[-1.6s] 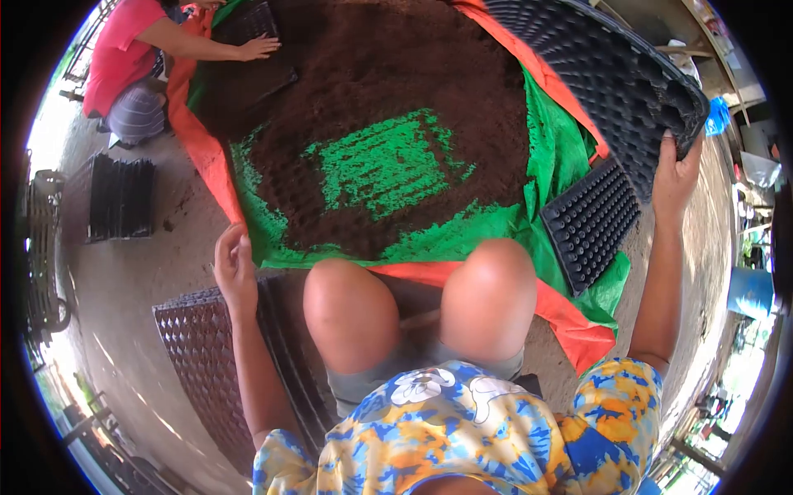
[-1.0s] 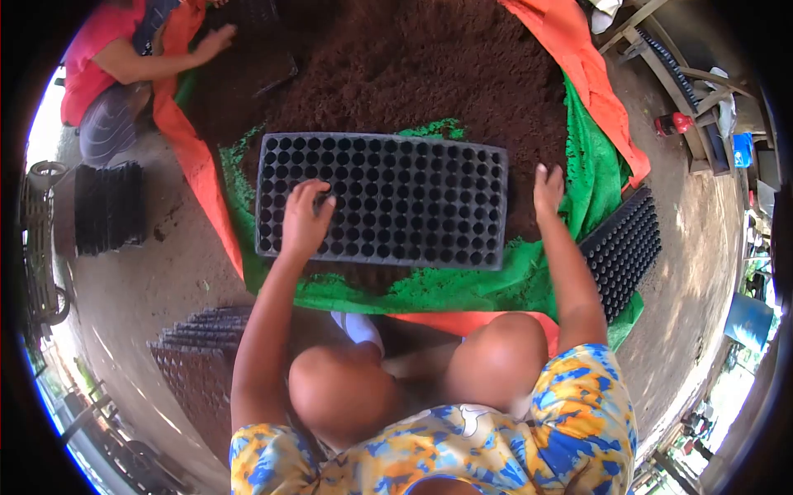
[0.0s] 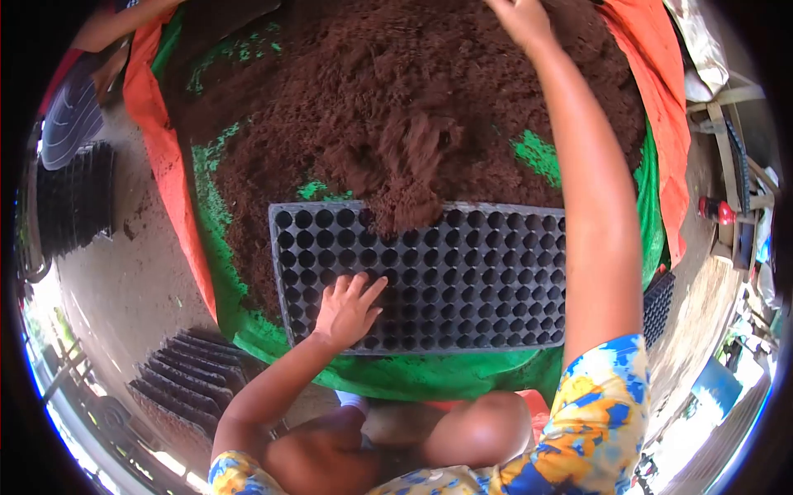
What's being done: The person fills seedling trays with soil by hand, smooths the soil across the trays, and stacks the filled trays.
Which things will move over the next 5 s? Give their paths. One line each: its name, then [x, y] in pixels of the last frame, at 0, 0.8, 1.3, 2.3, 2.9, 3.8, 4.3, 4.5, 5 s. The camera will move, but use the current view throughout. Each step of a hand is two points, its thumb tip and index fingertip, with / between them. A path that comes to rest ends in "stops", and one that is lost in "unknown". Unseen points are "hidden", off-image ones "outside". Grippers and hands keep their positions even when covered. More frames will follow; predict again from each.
black plastic seedling tray: [424, 278] [410, 288] [410, 288] [410, 288] [405, 290] [455, 213] stops
left hand: [376, 311]/[382, 279] [236, 224]/[234, 214] [249, 129]/[255, 127] [314, 153]/[320, 150] [263, 277]/[253, 269] [253, 252]/[251, 238] [232, 271]/[230, 259] [242, 273]/[239, 260] [253, 274]/[251, 262]
right hand: outside [521, 4]/[514, 19] [575, 79]/[559, 79] [522, 140]/[513, 134] [517, 245]/[515, 225] [366, 155]/[384, 127] [503, 245]/[507, 204] [522, 234]/[545, 205] [498, 288]/[504, 260]

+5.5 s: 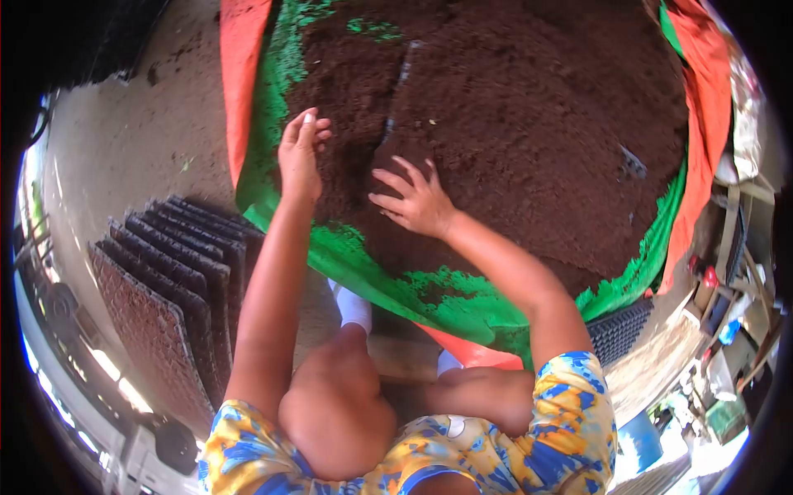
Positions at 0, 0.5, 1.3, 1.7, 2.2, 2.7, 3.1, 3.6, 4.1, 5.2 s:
black plastic seedling tray: [508, 161] [508, 161] [502, 174] [508, 176] [517, 179] [520, 180] [497, 172] [495, 181] [472, 170] [470, 173]
left hand: [310, 116]/[314, 111] [330, 132]/[334, 128] [370, 205]/[366, 204] [341, 168]/[340, 162] [372, 189]/[372, 188] [337, 181]/[333, 194] [307, 174]/[304, 188] [307, 173]/[301, 186] [281, 171]/[277, 184] [278, 168]/[272, 182]
right hand: [394, 208]/[387, 188] [386, 167]/[375, 121] [492, 99]/[524, 90] [359, 185]/[379, 133] [435, 263]/[450, 217] [436, 208]/[458, 161] [534, 230]/[575, 211] [548, 134]/[581, 121] [586, 142]/[589, 151] [544, 240]/[577, 227]

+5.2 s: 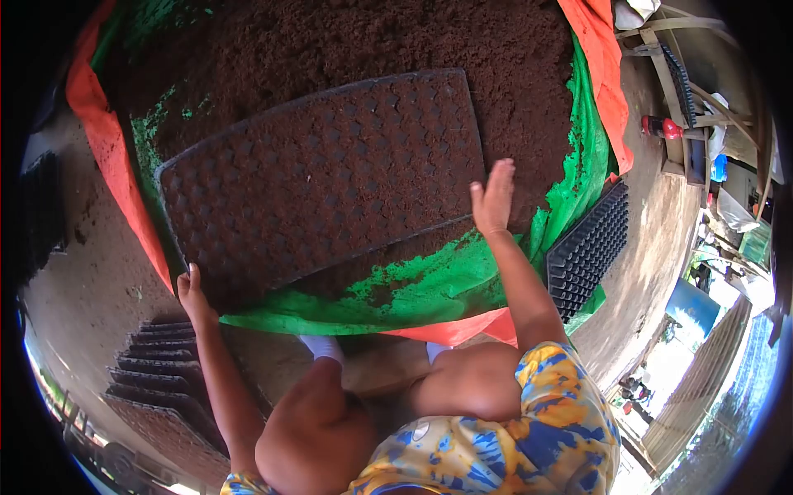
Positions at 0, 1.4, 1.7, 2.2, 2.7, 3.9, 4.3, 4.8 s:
black plastic seedling tray: [328, 179] [304, 200] [249, 284] outside outside outside stops
black plastic seedling tray: [589, 251] [589, 251] [589, 251] hidden hidden [608, 289] stops
left hand: [192, 265]/[194, 278] [183, 260]/[182, 272] [132, 326]/[136, 330] outside outside [462, 317]/[437, 256] [414, 271]/[393, 221] [426, 292]/[404, 236]
right hand: [453, 191]/[480, 160] [485, 143]/[485, 138] [552, 98]/[557, 73] unknown

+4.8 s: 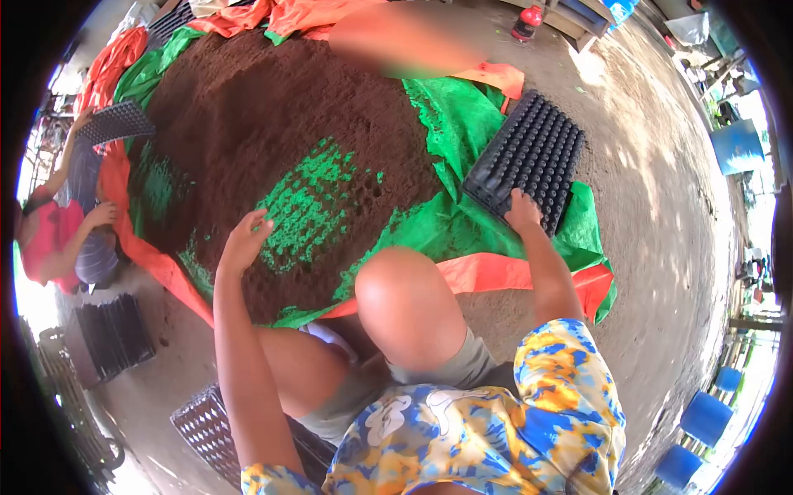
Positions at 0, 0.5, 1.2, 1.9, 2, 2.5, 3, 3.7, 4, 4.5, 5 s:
black plastic seedling tray: [529, 161] [545, 135] [563, 121] [558, 120] [569, 118] [568, 99] [420, 41] [292, 230] [307, 241] [314, 239] [319, 242]
left hand: [270, 224]/[262, 211] [265, 227]/[259, 215] [261, 229]/[256, 217] [258, 231]/[252, 219] [257, 232]/[251, 218] [256, 234]/[251, 220] [248, 234]/[244, 219] [259, 233]/[245, 218] [272, 250]/[262, 233] [259, 232]/[238, 218] [259, 236]/[241, 222]
right hand: [509, 213]/[516, 196] [573, 157]/[586, 141] [588, 141]/[606, 128] [586, 133]/[604, 117] [589, 131]/[608, 118] [597, 114]/[619, 106] [476, 50]/[493, 26] [392, 134]/[414, 125] [370, 99]/[391, 99] [213, 99]/[222, 88] [220, 142]/[235, 135]

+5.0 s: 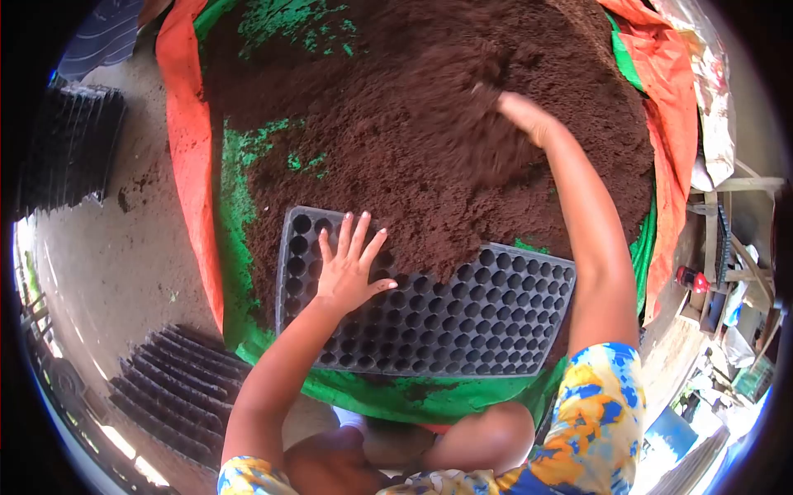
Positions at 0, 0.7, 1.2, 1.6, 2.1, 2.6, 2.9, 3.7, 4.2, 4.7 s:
black plastic seedling tray: [424, 303] [416, 316] [416, 316] [416, 316] [416, 316] [416, 316] [416, 316] [427, 319] [483, 271] [483, 271]
left hand: [394, 286]/[382, 230] [380, 212]/[348, 166] [413, 113]/[408, 117] [443, 159]/[419, 150] [417, 212]/[395, 207] [432, 210]/[417, 205] [406, 322]/[398, 299] [290, 289]/[287, 284] [335, 241]/[330, 227] [300, 273]/[292, 254]
right hand: [484, 88]/[492, 90] [552, 146]/[531, 138] [518, 169]/[496, 159] [476, 167]/[463, 172] [481, 217]/[462, 206] [445, 202]/[434, 194] [433, 314]/[428, 290] [534, 282]/[538, 271] [526, 211]/[514, 197] [419, 299]/[416, 265]

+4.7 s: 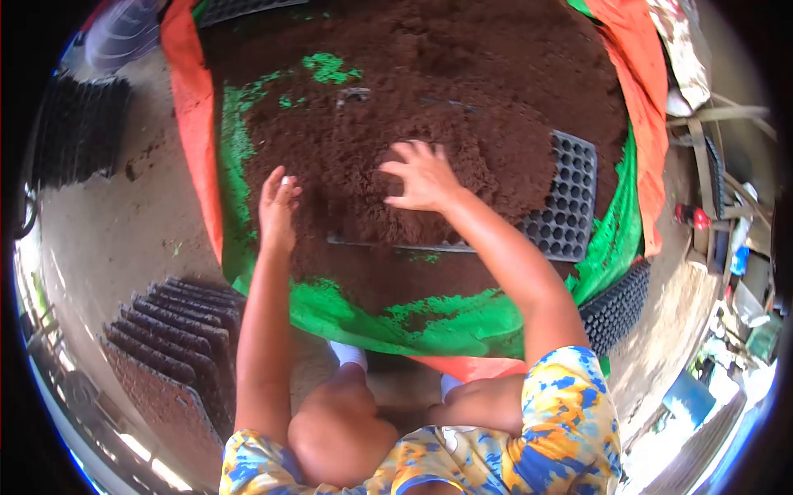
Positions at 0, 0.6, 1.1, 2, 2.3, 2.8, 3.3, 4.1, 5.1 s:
black plastic seedling tray: [465, 179] [465, 179] [465, 179] [443, 174] [448, 178] [445, 192] [457, 197] [438, 204] [408, 201]
left hand: [288, 180]/[282, 170] [288, 189]/[284, 179] [255, 196]/[262, 189] [323, 215]/[325, 207] [335, 232]/[330, 231] [309, 229]/[310, 231] [321, 226]/[318, 220] [282, 253]/[280, 261] [250, 232]/[249, 240]
right hand: [398, 198]/[393, 166] [358, 235]/[355, 204] [488, 226]/[508, 208] [317, 197]/[307, 149] [291, 127]/[321, 88] [481, 140]/[500, 132] [477, 181]/[507, 156] [516, 210]/[561, 193] [522, 139]/[536, 146]

